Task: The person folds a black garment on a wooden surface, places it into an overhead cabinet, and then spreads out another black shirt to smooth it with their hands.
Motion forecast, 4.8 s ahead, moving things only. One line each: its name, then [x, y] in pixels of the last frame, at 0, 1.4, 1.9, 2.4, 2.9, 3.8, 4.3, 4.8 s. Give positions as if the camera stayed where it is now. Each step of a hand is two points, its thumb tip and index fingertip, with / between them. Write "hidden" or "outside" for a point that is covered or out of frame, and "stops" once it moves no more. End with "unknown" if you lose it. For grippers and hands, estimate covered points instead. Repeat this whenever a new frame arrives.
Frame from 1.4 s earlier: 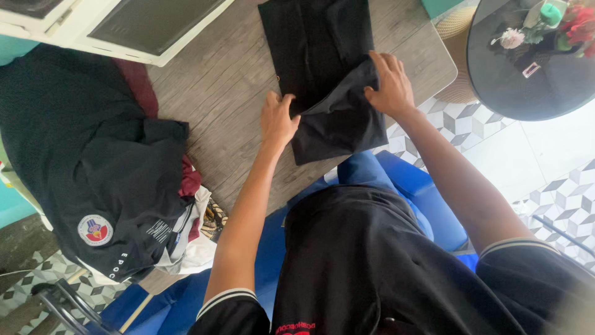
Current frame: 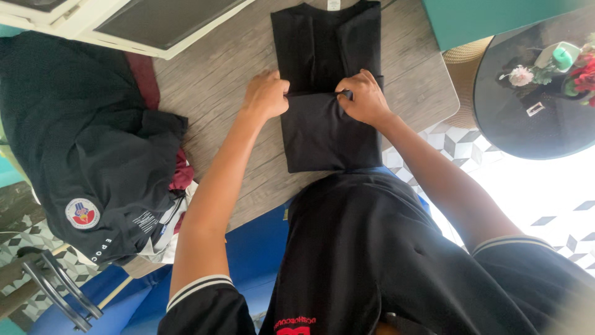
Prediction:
plain black T-shirt: [329, 93] [333, 85] [336, 86] [333, 92] [330, 98] [311, 119] [310, 116] [313, 120]
left hand: [281, 99]/[283, 96] [369, 90]/[364, 76] [343, 86]/[333, 67] [294, 137]/[286, 136] [298, 178]/[291, 164] [269, 123]/[263, 131] [261, 127]/[244, 118] [292, 146]/[281, 125]
right hand: [342, 96]/[340, 92] [377, 86]/[380, 80] [389, 78]/[397, 73] [394, 96]/[388, 104] [373, 157]/[374, 151] [367, 112]/[370, 114] [361, 113]/[366, 108] [290, 157]/[289, 132]

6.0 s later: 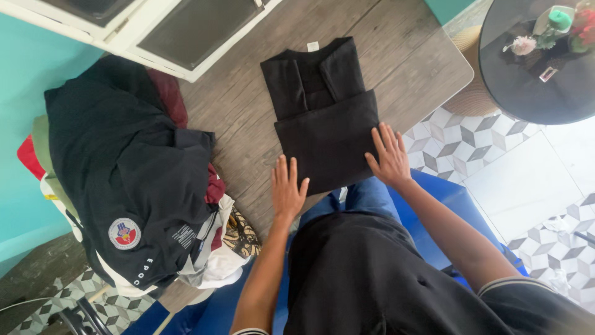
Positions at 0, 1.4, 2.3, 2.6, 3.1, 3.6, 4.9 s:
plain black T-shirt: [322, 116] [319, 92] [317, 66] [315, 83] [320, 121] stops
left hand: [307, 178]/[292, 157] [273, 106]/[269, 99] [281, 89]/[273, 93] [277, 109]/[278, 117] [283, 147]/[282, 155] [279, 124]/[275, 135] [295, 132]/[279, 116]
right hand: [366, 158]/[374, 131] [374, 88]/[373, 75] [366, 61]/[370, 62] [356, 81]/[354, 86] [365, 129]/[372, 129] [364, 130]/[372, 134] [308, 132]/[307, 106]

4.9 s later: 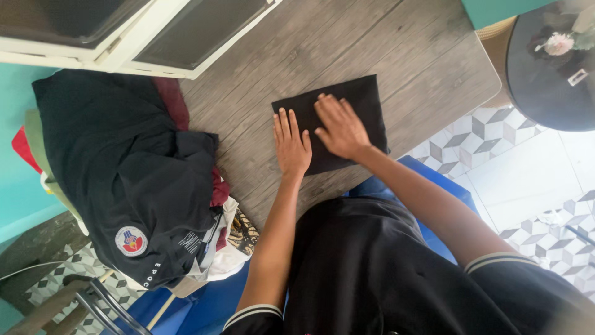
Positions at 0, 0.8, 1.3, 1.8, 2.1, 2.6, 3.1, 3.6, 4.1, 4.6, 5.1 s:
left hand: [304, 130]/[288, 111] [304, 130]/[289, 110] [350, 148]/[343, 123] [296, 108]/[274, 87] [322, 145]/[309, 124] [322, 146]/[309, 125] [320, 146]/[307, 125] [334, 149]/[325, 125] [323, 138]/[319, 112] [295, 111]/[274, 92] [313, 126]/[292, 104]
right hand: [318, 132]/[320, 103] [329, 139]/[334, 111] [350, 126]/[357, 100] [353, 128]/[361, 101] [348, 148]/[356, 118] [337, 102]/[345, 69] [351, 113]/[362, 81] [351, 144]/[354, 121] [335, 146]/[329, 123] [354, 102]/[368, 72] [346, 119]/[358, 87]

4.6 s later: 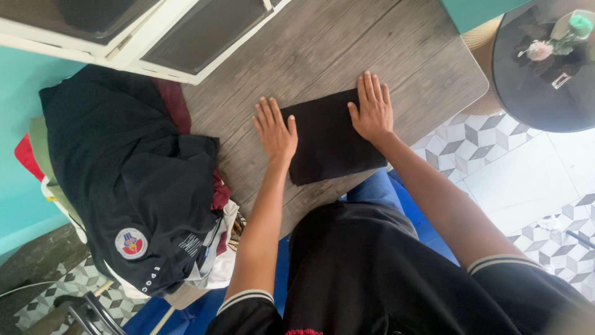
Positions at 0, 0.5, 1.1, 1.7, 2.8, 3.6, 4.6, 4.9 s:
smoky cabinet door with white handle: [74, 17] [74, 17] [74, 17] [74, 17] outside [171, 77] [85, 142] [108, 143]
left hand: [291, 118]/[271, 100] [309, 132]/[288, 111] [316, 164]/[302, 143] [290, 141]/[268, 125] outside [257, 102]/[209, 88] [148, 176]/[107, 184] [225, 160]/[196, 158]
right hand: [347, 107]/[359, 78] [340, 124]/[350, 93] [332, 158]/[333, 135] [361, 117]/[367, 95] outside outside outside [390, 100]/[402, 86]

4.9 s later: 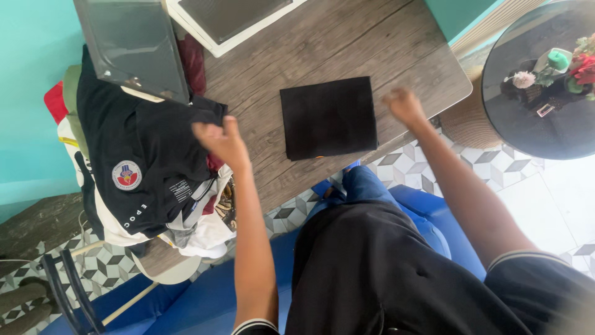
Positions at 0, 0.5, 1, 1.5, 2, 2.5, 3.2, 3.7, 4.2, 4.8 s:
plain black T-shirt: [329, 118] [325, 119] [332, 130] [325, 117] [326, 53] outside outside outside outside outside
left hand: [231, 120]/[205, 116] [298, 136]/[285, 137] [303, 147]/[304, 141] [284, 143]/[281, 125] [286, 91]/[280, 73] outside outside outside outside outside
right hand: [384, 98]/[394, 91] [360, 125]/[368, 132] [364, 137]/[362, 133] [374, 121]/[367, 119] [376, 48]/[368, 50] outside outside outside outside outside

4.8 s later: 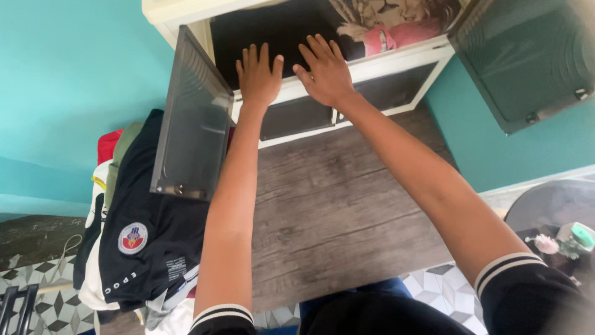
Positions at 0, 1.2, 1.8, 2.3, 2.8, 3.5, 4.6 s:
smoky cabinet door with white handle: [193, 116] [193, 116] [225, 131] [245, 91] [248, 89] hidden hidden
smoky cabinet door with white handle: [525, 61] [525, 61] [525, 61] [496, 131] [379, 90] hidden hidden
black shirt with round badge: [156, 228] [156, 228] [156, 228] [156, 228] [156, 228] [156, 228] [255, 222]
left hand: [278, 58]/[263, 45] [232, 262]/[192, 250] [276, 234]/[258, 227] [344, 174]/[332, 147] [350, 119]/[340, 89] [283, 209]/[263, 186] [321, 288]/[319, 279]
right hand: [297, 70]/[303, 46] [423, 249]/[423, 238] [541, 217]/[570, 194] [489, 185]/[506, 172] [368, 127]/[370, 105] [353, 218]/[351, 215] [316, 251]/[310, 239]

